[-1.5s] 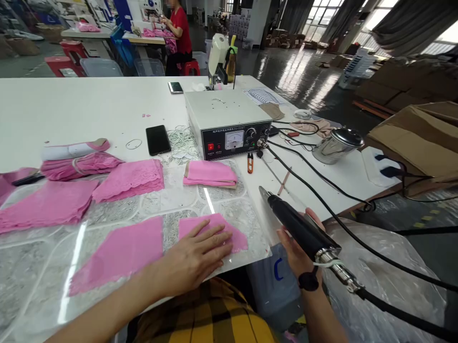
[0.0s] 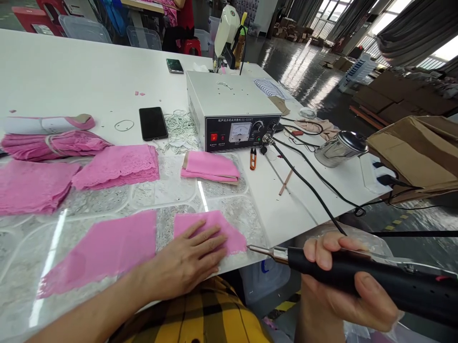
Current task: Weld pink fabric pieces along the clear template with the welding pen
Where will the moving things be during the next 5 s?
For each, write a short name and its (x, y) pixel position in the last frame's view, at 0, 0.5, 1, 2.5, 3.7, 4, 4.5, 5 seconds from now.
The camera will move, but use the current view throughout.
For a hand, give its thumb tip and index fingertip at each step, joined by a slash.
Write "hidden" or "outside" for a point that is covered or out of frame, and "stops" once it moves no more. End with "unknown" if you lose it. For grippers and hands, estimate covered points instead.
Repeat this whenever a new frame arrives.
black welding pen with metal tip: (369, 277) (361, 279) (360, 279) (283, 270) (231, 285) (222, 299) (217, 295) (215, 294)
left hand: (219, 267)/(230, 252) (219, 267)/(231, 252) (219, 267)/(230, 252) (154, 260)/(181, 251) (159, 259)/(180, 249) stops
right hand: (358, 262)/(339, 247) (353, 278)/(337, 253) (346, 276)/(333, 253) (305, 273)/(288, 246) (240, 287)/(232, 263) (234, 305)/(225, 277) (228, 300)/(218, 274) (227, 303)/(217, 277)

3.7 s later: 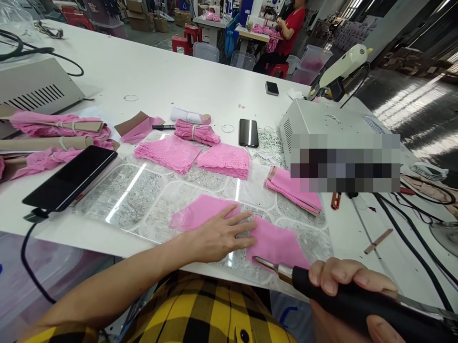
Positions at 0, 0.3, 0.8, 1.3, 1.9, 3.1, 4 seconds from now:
black welding pen with metal tip: (361, 308) (361, 314) (353, 308) (353, 305) (350, 303) outside (382, 320)
left hand: (236, 240)/(254, 242) (236, 241)/(255, 243) (236, 242)/(256, 242) (236, 242)/(255, 242) (237, 242)/(255, 241) (231, 250)/(256, 262) (235, 244)/(253, 247)
right hand: (375, 316)/(363, 289) (380, 328)/(364, 297) (373, 320)/(357, 290) (377, 322)/(360, 292) (367, 318)/(354, 287) outside (378, 326)/(364, 292)

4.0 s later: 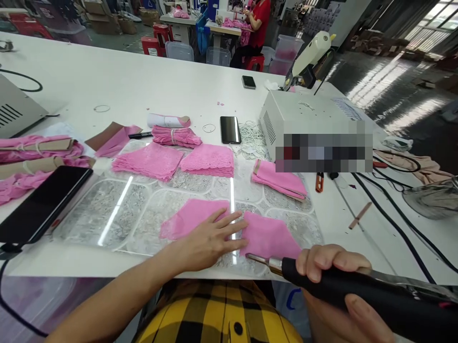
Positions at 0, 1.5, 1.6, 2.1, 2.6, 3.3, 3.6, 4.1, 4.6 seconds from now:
black welding pen with metal tip: (358, 293) (340, 289) (343, 291) (325, 281) (312, 278) (299, 270) (302, 270) (302, 265) (300, 264)
left hand: (227, 244)/(245, 244) (225, 240)/(246, 240) (219, 234)/(241, 235) (197, 253)/(212, 236) (201, 257)/(215, 235) stops
right hand: (355, 299)/(342, 270) (343, 293)/(333, 272) (349, 294)/(338, 270) (315, 283)/(307, 259) (311, 281)/(300, 258) (305, 274)/(295, 253) (305, 275)/(296, 252) (301, 267)/(296, 247) (299, 265)/(293, 250)

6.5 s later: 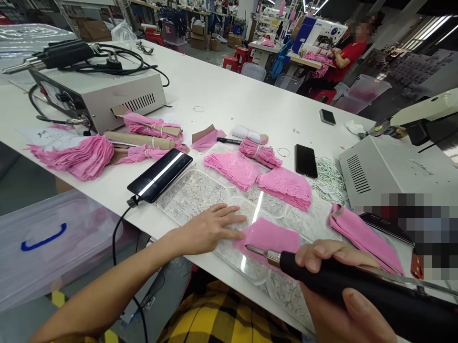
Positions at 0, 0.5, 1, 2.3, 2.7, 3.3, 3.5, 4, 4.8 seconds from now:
black welding pen with metal tip: (351, 287) (321, 273) (318, 269) (325, 262) (423, 279) outside outside outside outside
left hand: (215, 230)/(244, 239) (221, 231)/(244, 238) (220, 231)/(243, 238) (216, 228)/(235, 240) (227, 227)/(249, 235) (259, 238)/(270, 236) stops
right hand: (355, 292)/(343, 262) (322, 274)/(312, 248) (317, 269)/(309, 245) (312, 256)/(308, 243) (391, 258)/(392, 241) (440, 277)/(438, 260) (437, 277)/(438, 260) (419, 265)/(424, 251) (419, 270)/(422, 254)

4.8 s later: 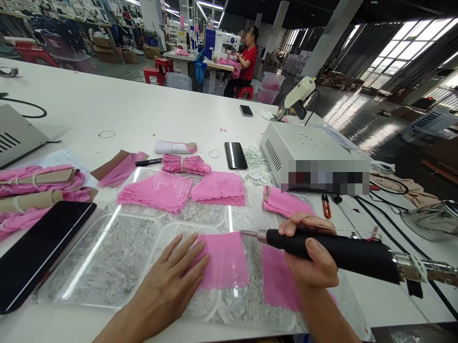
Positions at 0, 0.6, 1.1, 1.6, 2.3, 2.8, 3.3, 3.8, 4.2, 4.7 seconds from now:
black welding pen with metal tip: (331, 251) (334, 249) (327, 248) (319, 249) (263, 243) (264, 241) (260, 250) (258, 251) (253, 259) (250, 265)
left hand: (197, 269)/(211, 260) (197, 270)/(211, 260) (197, 270)/(211, 260) (199, 275)/(208, 261) (198, 276)/(207, 259) (190, 290)/(200, 271) (170, 310)/(186, 289) (169, 312)/(184, 291) (156, 327)/(175, 307) (151, 336)/(174, 312)
right hand: (308, 240)/(306, 225) (312, 238)/(310, 225) (305, 238)/(303, 226) (303, 237)/(300, 225) (246, 232)/(245, 223) (247, 232)/(246, 224) (244, 239)/(242, 229) (242, 242)/(239, 235) (236, 251)/(232, 240) (233, 256)/(229, 245)

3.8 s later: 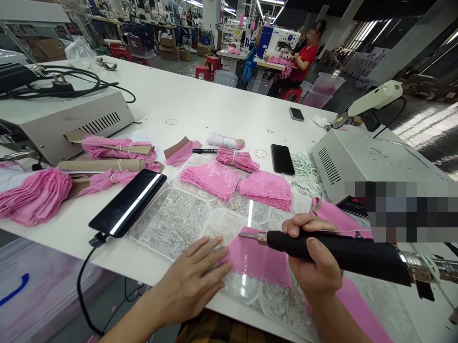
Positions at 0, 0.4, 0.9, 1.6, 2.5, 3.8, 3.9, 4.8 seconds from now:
black welding pen with metal tip: (335, 253) (329, 259) (326, 263) (390, 262) (368, 251) (448, 289) (451, 295) (437, 290)
left hand: (220, 278)/(233, 266) (208, 286)/(226, 276) (204, 291)/(225, 280) (240, 260)/(253, 245) (237, 260)/(252, 246) (238, 261)/(254, 246) stops
right hand: (312, 239)/(309, 232) (306, 246)/(303, 235) (304, 249)/(299, 238) (362, 246)/(358, 232) (336, 235)/(335, 229) (409, 270)/(405, 254) (412, 275)/(407, 260) (400, 271)/(395, 258)

